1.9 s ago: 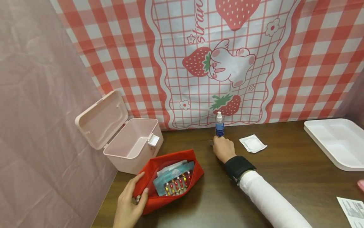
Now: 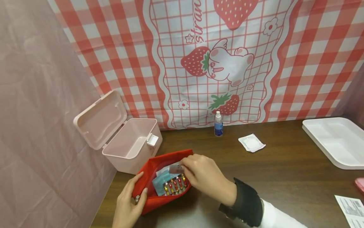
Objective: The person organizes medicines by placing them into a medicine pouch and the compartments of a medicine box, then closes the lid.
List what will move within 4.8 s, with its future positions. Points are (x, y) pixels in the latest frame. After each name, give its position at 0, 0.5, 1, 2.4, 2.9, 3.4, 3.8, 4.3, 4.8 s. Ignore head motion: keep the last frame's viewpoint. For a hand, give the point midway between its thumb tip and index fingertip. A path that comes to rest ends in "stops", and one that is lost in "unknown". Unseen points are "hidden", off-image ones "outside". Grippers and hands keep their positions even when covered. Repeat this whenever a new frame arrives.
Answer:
small pink pill blister pack: (177, 169) (168, 186) (173, 189) (178, 187) stops
right hand: (185, 166) (176, 182) (180, 185) (186, 175) (200, 163) (226, 153) (242, 148) (248, 147) (252, 149)

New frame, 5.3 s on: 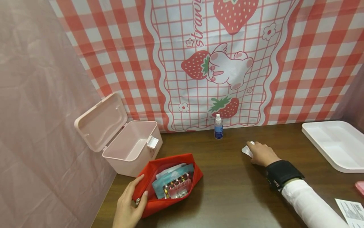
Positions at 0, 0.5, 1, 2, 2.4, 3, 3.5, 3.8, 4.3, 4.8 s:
white medicine sachet: (249, 149) (249, 150) (246, 146) (214, 155) (193, 167) (171, 177) (170, 179) (172, 187) (173, 189) (170, 183)
right hand: (252, 153) (252, 156) (253, 148) (218, 156) (196, 167) (177, 176) (176, 176) (180, 184) (180, 185) (176, 177)

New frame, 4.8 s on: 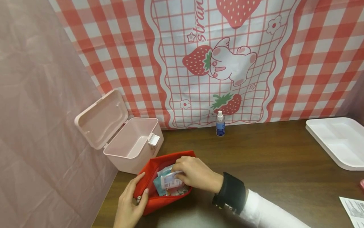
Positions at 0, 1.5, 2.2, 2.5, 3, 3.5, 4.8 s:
white medicine sachet: (172, 181) (180, 185) (177, 185) stops
small spray bottle with blue label: (220, 124) (220, 124) (220, 124) (220, 124) (220, 124) (219, 125) (221, 134)
right hand: (178, 175) (182, 172) (209, 143) (218, 136) (225, 122) (222, 118) (225, 126)

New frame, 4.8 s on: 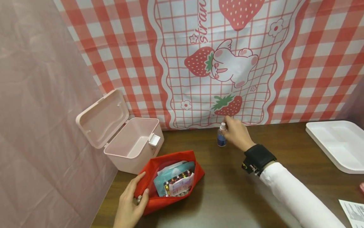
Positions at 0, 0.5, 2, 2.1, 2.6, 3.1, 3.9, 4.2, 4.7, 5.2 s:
small spray bottle with blue label: (222, 135) (219, 144) (164, 183) (164, 184) (162, 190) (163, 190) (166, 194) (167, 193) hidden hidden
left hand: (150, 181) (150, 181) (150, 180) (150, 180) (150, 181) (150, 181) (153, 189) (152, 187) (150, 186) (140, 180)
right hand: (226, 128) (224, 134) (173, 173) (171, 176) (170, 185) (173, 185) (183, 189) (182, 189) (172, 192) (163, 198)

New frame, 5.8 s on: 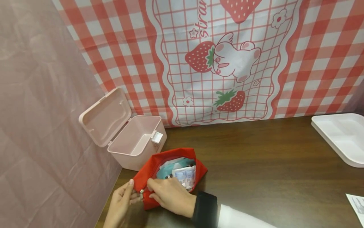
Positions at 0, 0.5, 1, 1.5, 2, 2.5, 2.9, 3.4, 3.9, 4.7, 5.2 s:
left hand: (142, 181) (143, 181) (145, 182) (150, 186) (153, 186) (154, 187) (152, 186) (150, 184) (148, 183) (144, 182) (142, 181)
right hand: (155, 193) (149, 197) (153, 196) (159, 194) (165, 192) (177, 186) (188, 179) (199, 172) (209, 165) (216, 160) (217, 162)

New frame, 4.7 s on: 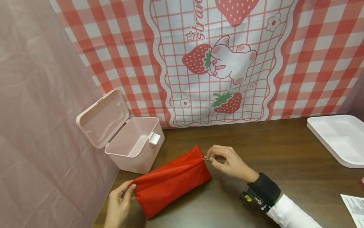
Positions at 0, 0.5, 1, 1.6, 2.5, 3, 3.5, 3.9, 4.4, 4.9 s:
red zippered pouch: (171, 182) (170, 182) (170, 182) (171, 183) (171, 183) (169, 185) (168, 182) (160, 172) (140, 152) (129, 139)
left hand: (141, 183) (140, 182) (140, 182) (143, 185) (143, 186) (154, 193) (155, 194) (150, 184) (133, 163) (127, 148)
right hand: (213, 161) (214, 162) (210, 162) (213, 165) (212, 167) (201, 179) (199, 178) (193, 159) (177, 129) (159, 129)

